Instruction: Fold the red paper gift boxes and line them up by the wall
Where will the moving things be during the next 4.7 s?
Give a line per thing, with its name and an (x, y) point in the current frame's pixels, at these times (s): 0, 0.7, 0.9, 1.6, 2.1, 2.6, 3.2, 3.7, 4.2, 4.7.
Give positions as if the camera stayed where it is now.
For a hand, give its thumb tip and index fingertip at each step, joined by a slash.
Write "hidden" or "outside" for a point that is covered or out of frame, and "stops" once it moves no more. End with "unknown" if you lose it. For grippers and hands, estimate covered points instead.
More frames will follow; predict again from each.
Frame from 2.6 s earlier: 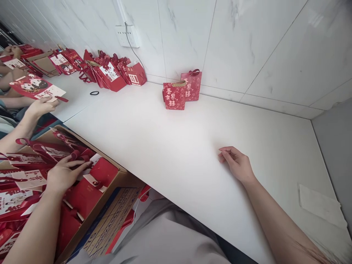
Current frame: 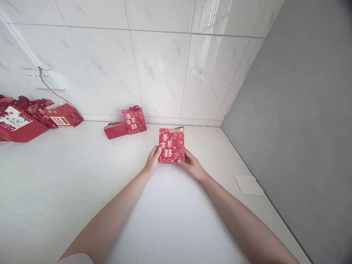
red floral gift box with gold ribbon loop: (172, 146) (176, 150) (177, 149) (177, 148) (176, 150) (176, 150) (177, 141) (174, 143) stops
left hand: (162, 148)/(165, 150) (173, 158)/(172, 148) (174, 160)/(173, 150) (162, 148)/(172, 150) (160, 145)/(177, 151) (161, 146)/(177, 153) (172, 154)/(172, 144) (169, 150)/(170, 143) (160, 145)/(169, 144) (166, 147)/(168, 141)
right hand: (179, 160)/(177, 147) (185, 153)/(180, 158) (187, 151)/(181, 155) (182, 155)/(182, 151) (180, 157)/(182, 148) (183, 156)/(183, 147) (183, 157)/(183, 143) (182, 160)/(183, 143) (181, 158)/(178, 146) (182, 158)/(177, 145)

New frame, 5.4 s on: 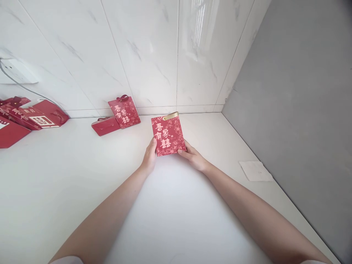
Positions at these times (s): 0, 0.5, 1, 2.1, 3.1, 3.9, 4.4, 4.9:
red floral gift box with gold ribbon loop: (168, 135) (168, 135) (168, 135) (168, 135) (168, 137) (168, 137) (168, 146) (174, 156)
left hand: (155, 138)/(163, 133) (155, 138)/(163, 134) (155, 138)/(164, 135) (156, 138)/(163, 134) (164, 145)/(162, 136) (157, 141)/(160, 136) (177, 158)/(159, 131) unknown
right hand: (179, 149)/(173, 136) (179, 150)/(173, 135) (179, 150)/(174, 136) (179, 150)/(175, 135) (177, 156)/(173, 140) (176, 159)/(176, 139) (183, 156)/(175, 157) (181, 156)/(175, 138)

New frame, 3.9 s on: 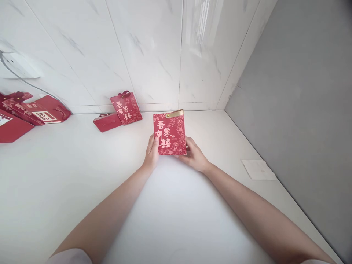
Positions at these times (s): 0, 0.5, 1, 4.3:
red floral gift box with gold ribbon loop: (170, 133) (170, 143) (177, 153) (177, 136)
left hand: (158, 138)/(162, 133) (178, 154)/(161, 127) unknown
right hand: (178, 156)/(178, 135) (185, 153)/(177, 154) (184, 153)/(178, 134) unknown

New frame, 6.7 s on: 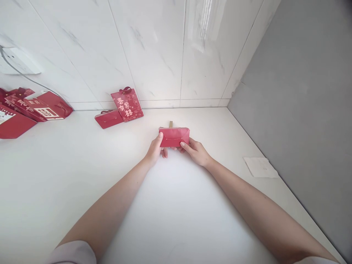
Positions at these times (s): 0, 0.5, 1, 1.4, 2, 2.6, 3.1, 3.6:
red floral gift box with gold ribbon loop: (174, 137) (174, 135) (174, 128) (173, 127) (176, 130) (176, 137) (177, 139) (179, 141)
left hand: (160, 132)/(173, 135) (156, 131)/(173, 135) (154, 132)/(164, 130) (172, 137)/(172, 128) (171, 142)/(170, 131) (167, 138)/(159, 126) (177, 146)/(169, 134) (181, 150)/(174, 134)
right hand: (182, 142)/(179, 144) (181, 145)/(178, 140) (190, 142)/(181, 133) (180, 153)/(167, 149) (181, 153)/(172, 143) (188, 141)/(191, 129) (197, 136)/(201, 123) (183, 122)/(179, 121)

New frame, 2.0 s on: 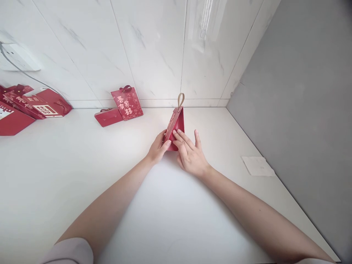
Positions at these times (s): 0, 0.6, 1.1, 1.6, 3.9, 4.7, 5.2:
red floral gift box with gold ribbon loop: (175, 129) (175, 137) (177, 138) (179, 140) (140, 161) hidden outside
left hand: (171, 141)/(170, 130) (167, 137)/(159, 125) (177, 145)/(169, 133) (180, 148)/(173, 133) outside unknown
right hand: (180, 152)/(171, 141) (188, 140)/(191, 128) (196, 135)/(200, 122) (183, 121)/(179, 119) (163, 157)/(157, 156) unknown

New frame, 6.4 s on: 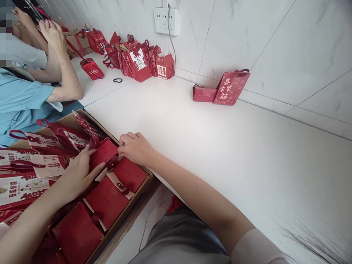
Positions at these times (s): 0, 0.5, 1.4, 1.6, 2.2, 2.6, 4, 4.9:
red floral gift box with dark red ribbon: (204, 94) (204, 94) (204, 94) (206, 87) (208, 84) (202, 87) (272, 121) (270, 120)
left hand: (102, 163)/(94, 149) (116, 159)/(93, 137) (220, 107)/(212, 90) (218, 95)/(211, 82) (213, 88)/(207, 81) (202, 84)/(194, 81) (257, 122)/(256, 114) (256, 120)/(254, 113)
right hand: (119, 152)/(124, 155) (156, 160)/(153, 159) (229, 161)/(222, 160) (228, 159)/(222, 159) (230, 158)/(226, 157) (231, 156)/(227, 156) (291, 139)/(282, 125) (285, 137)/(278, 128)

